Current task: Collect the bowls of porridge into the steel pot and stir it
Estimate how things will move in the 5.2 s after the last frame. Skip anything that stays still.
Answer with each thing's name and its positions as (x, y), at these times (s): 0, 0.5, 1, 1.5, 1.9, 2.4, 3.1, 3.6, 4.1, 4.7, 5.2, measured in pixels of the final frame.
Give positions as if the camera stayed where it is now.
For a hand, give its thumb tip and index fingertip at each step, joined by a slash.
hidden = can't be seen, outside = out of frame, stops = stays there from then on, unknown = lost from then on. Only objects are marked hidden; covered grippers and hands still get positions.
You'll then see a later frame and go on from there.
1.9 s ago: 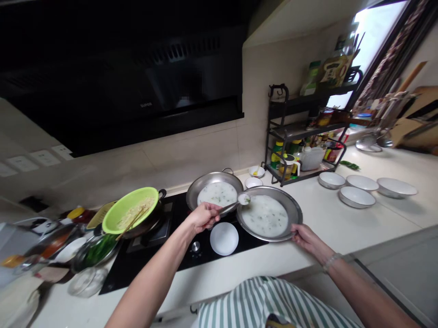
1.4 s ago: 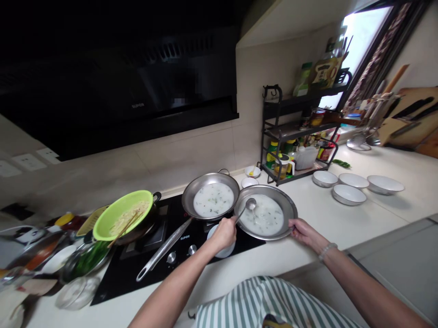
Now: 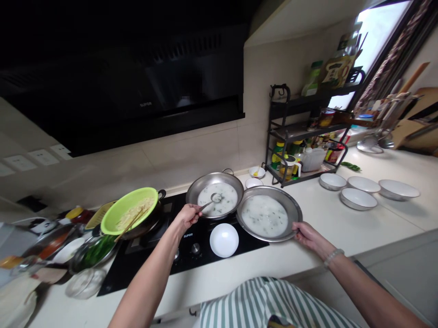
small steel ladle: (209, 202) (210, 203) (215, 200) (238, 206) (248, 210) (217, 196) (207, 203) (208, 203) (211, 204) (233, 201) (254, 213)
left hand: (205, 206)/(203, 208) (202, 210)/(202, 209) (204, 210)/(205, 206) (226, 216)/(229, 213) (232, 228)/(240, 226) (210, 207)/(212, 205) (203, 207)/(202, 208) (198, 211)/(200, 208) (202, 212)/(202, 210) (223, 213)/(225, 211) (237, 237)/(246, 226)

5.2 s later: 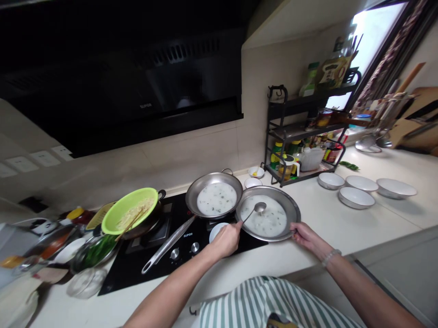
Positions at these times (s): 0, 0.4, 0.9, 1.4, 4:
small steel ladle: (253, 212) (234, 209) (213, 206) (211, 205) (215, 203)

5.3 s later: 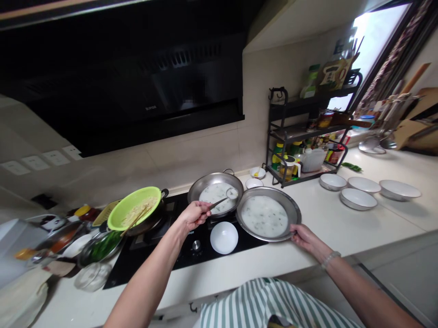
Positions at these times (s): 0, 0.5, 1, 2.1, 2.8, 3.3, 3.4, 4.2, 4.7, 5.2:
small steel ladle: (223, 200) (245, 214) (238, 203) (211, 203) (212, 204) (226, 198) (233, 200) (227, 194) (212, 202) (211, 202)
left hand: (210, 211)/(213, 206) (233, 228)/(238, 232) (227, 217)/(230, 214) (206, 208)/(204, 208) (206, 209)/(204, 208) (213, 210)/(216, 206) (220, 212)/(223, 209) (220, 207)/(222, 206) (208, 208)/(209, 207) (206, 205)/(205, 206)

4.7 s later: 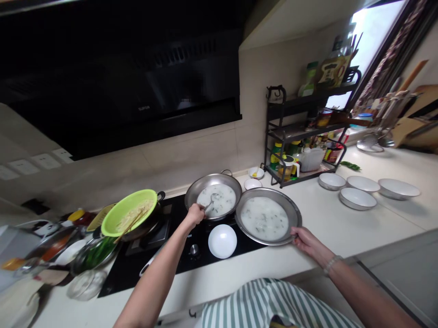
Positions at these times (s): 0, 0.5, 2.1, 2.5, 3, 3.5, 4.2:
small steel ladle: (209, 204) (208, 205) (244, 216) (250, 216) (257, 215) (256, 210) (283, 217)
wide round steel basin: (268, 217) (269, 217) (268, 217) (272, 218) (281, 218) stops
left hand: (206, 211)/(207, 209) (204, 208)/(202, 209) (231, 235)/(238, 230) (234, 238)/(241, 226) (244, 235)/(249, 227) (249, 229)/(253, 228) (274, 235)/(276, 239)
right hand: (289, 233)/(293, 231) (288, 233)/(294, 231) (290, 234)/(294, 231) (295, 236)/(302, 235) (304, 235)/(310, 235) (306, 225)/(311, 227) (278, 228)/(277, 228)

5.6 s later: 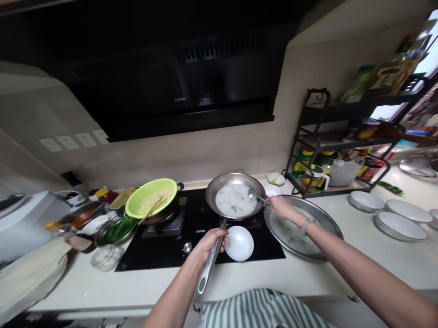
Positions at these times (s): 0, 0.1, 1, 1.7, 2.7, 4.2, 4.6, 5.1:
small steel ladle: (259, 198) (259, 198) (258, 202) (294, 205) (301, 200) (254, 201) (256, 200) (289, 201)

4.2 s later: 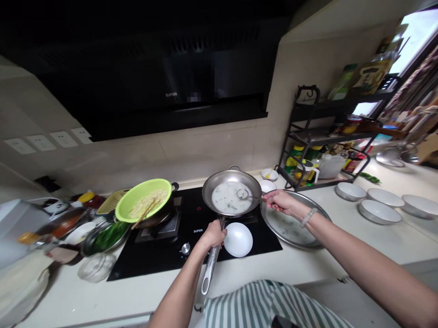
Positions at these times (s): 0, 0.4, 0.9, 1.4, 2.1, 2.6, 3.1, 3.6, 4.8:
small steel ladle: (252, 197) (253, 196) (285, 195) (307, 212) (254, 194) (248, 197) (256, 198) (264, 196) (277, 192)
right hand: (267, 203)/(263, 199) (270, 203)/(267, 199) (309, 208)/(301, 201) (331, 240)/(318, 226) (266, 204)/(261, 203) (263, 203)/(259, 199) (272, 204)/(267, 200) (286, 206)/(278, 200) (296, 205)/(288, 199)

